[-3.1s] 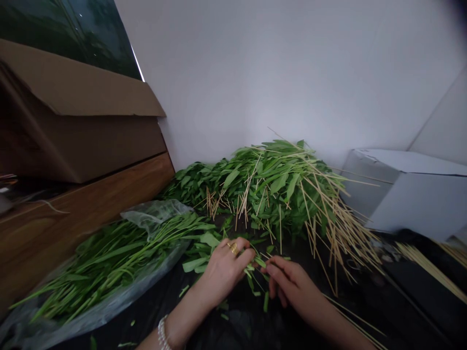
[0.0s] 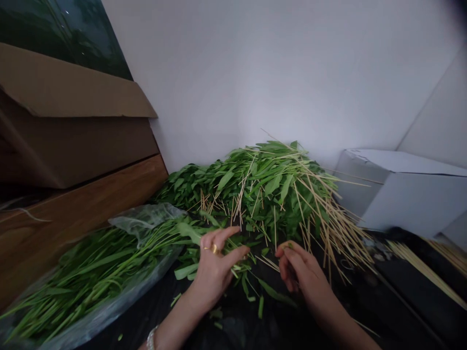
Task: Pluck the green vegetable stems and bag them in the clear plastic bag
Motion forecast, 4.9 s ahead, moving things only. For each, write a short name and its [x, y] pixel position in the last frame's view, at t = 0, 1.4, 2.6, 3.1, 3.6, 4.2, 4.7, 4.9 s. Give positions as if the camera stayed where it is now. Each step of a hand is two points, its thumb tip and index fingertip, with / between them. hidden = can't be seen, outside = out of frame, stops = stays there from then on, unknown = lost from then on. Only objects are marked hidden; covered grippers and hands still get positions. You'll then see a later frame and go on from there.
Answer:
leafy green vegetable stem: hidden hidden hidden [117, 216] [82, 205] [261, 219] [250, 227] [255, 225]
left hand: [241, 255]/[250, 251] [248, 267]/[255, 251] [123, 274]/[128, 268] [92, 240]/[88, 243] [99, 218]/[116, 220] [273, 239]/[267, 240] [262, 240]/[255, 245] [261, 241]/[261, 240]
right hand: [282, 247]/[278, 259] [258, 296]/[259, 291] unknown

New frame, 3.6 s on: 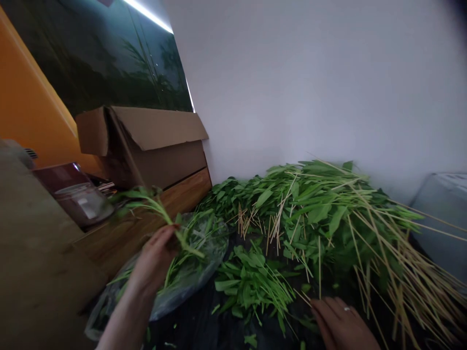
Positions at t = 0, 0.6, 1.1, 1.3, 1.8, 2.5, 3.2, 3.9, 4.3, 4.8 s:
leafy green vegetable stem: [165, 216] [305, 251] [291, 256] [297, 254] [301, 254] [296, 264] [295, 264] [290, 268] [292, 267] [294, 268]
left hand: [175, 227]/[182, 228] [321, 282]/[312, 278] [307, 276]/[298, 278] [305, 277]/[305, 275] [275, 244]/[281, 239] [277, 254]/[282, 253] [277, 259]/[280, 254] [268, 256]/[274, 259] [272, 253]/[276, 258] [277, 259]/[281, 259]
right hand: [322, 310]/[313, 309] [317, 302]/[311, 292] [304, 311]/[302, 311] [313, 303]/[311, 307] [334, 297]/[329, 290] [331, 301]/[323, 289] [330, 301]/[323, 289] [323, 305]/[313, 295] [325, 305]/[314, 294] [327, 304]/[317, 290]

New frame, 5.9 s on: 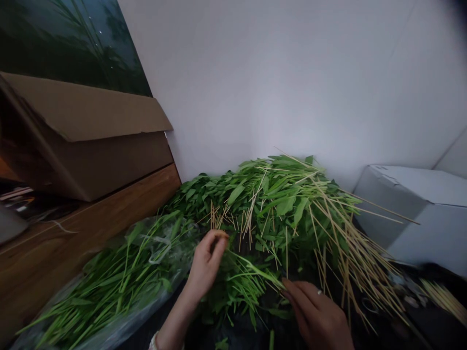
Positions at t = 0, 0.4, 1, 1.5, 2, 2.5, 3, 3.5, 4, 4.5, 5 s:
leafy green vegetable stem: [257, 270] [259, 278] [263, 274] [272, 276] [277, 283] [274, 279] [281, 270] [284, 269] [275, 283] [273, 289] [274, 294]
left hand: [226, 241]/[228, 240] [253, 278]/[255, 276] [246, 271]/[255, 273] [216, 235]/[220, 239] [272, 275]/[271, 276] [259, 277]/[263, 277] [217, 230]/[221, 232] [241, 245]/[242, 247] [270, 282]/[275, 272] [275, 289]/[283, 285] [267, 290]/[273, 289]
right hand: [291, 297]/[282, 282] [301, 296]/[284, 282] [287, 292]/[282, 294] [289, 286]/[287, 297] [286, 284]/[286, 296] [286, 287]/[284, 283] [292, 283]/[290, 290] [294, 279]/[288, 285] [286, 291]/[282, 289] [294, 296]/[278, 277] [294, 300]/[278, 289]

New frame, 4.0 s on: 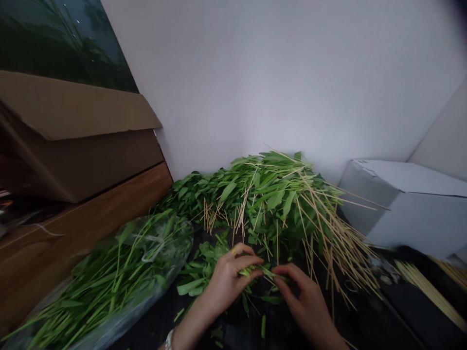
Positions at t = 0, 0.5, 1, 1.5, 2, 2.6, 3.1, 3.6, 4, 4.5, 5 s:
leafy green vegetable stem: [266, 272] [264, 278] [265, 283] [265, 286] [267, 288] [237, 249] [209, 250] [208, 234] hidden hidden hidden
leafy green vegetable stem: hidden hidden hidden hidden hidden hidden hidden hidden hidden [142, 236] [107, 214]
left hand: [261, 271]/[265, 262] [265, 278]/[273, 273] [258, 280]/[264, 278] [263, 281]/[263, 282] [266, 276]/[274, 281] [231, 239]/[236, 241] [205, 226]/[208, 230] [222, 238]/[220, 225] [246, 296]/[248, 256] [138, 248]/[135, 251] [94, 240]/[87, 240]
right hand: [275, 278]/[272, 278] [283, 282]/[268, 266] [283, 286]/[269, 278] [283, 289]/[269, 285] [281, 272]/[278, 289] [281, 275]/[272, 265] [279, 285]/[266, 272] [280, 285]/[267, 273] [281, 287]/[268, 274] [279, 289]/[269, 277] [278, 288]/[268, 278]

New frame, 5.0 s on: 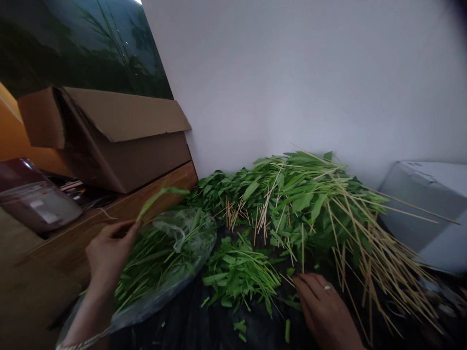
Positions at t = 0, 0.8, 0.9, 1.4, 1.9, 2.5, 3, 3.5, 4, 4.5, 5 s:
leafy green vegetable stem: [150, 203] [263, 222] [264, 225] [269, 242] [274, 249] [274, 256] [279, 252] [283, 263] [281, 266] [281, 259] [280, 264]
left hand: [140, 224]/[135, 224] [284, 246]/[278, 251] [284, 248]/[278, 252] [253, 238]/[256, 234] [258, 245]/[261, 243] [246, 238]/[250, 240] [256, 243]/[256, 236] [267, 257]/[270, 257] [264, 259]/[271, 259] [228, 225]/[231, 228] [257, 244]/[262, 249]
right hand: [304, 292]/[292, 280] [300, 281]/[293, 275] [301, 281]/[295, 278] [311, 276]/[307, 272] [314, 277]/[309, 271] [311, 278]/[305, 275] [312, 276]/[306, 275] [309, 279]/[302, 281] [307, 281]/[302, 288] [306, 280]/[300, 285] [306, 281]/[299, 277]

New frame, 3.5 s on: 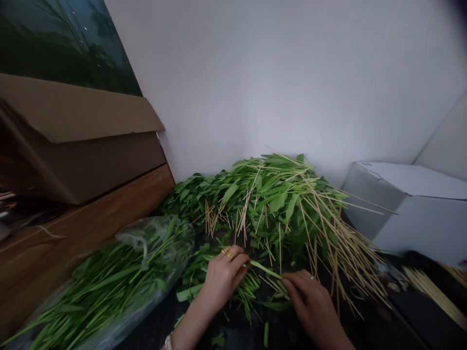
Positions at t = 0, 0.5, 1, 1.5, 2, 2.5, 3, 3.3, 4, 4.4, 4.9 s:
leafy green vegetable stem: [261, 267] [260, 270] [259, 264] [258, 269] [265, 277] [260, 276] [263, 280] [270, 287] [266, 288] hidden hidden
left hand: [246, 262]/[249, 263] [243, 265]/[250, 264] [204, 233]/[208, 236] [234, 251]/[240, 256] [257, 277]/[261, 271] [247, 272]/[250, 276] [254, 270]/[259, 272] [268, 288]/[272, 278] [260, 282]/[262, 293] [250, 268]/[251, 257] [254, 280]/[258, 267]
right hand: [285, 281]/[280, 283] [284, 283]/[280, 290] [283, 282]/[278, 288] [282, 283]/[276, 280] [281, 286]/[275, 281] [277, 287]/[270, 285] [281, 289]/[269, 280] [282, 289]/[272, 282] [279, 292]/[269, 293] [297, 277]/[284, 260] [282, 291]/[278, 298]

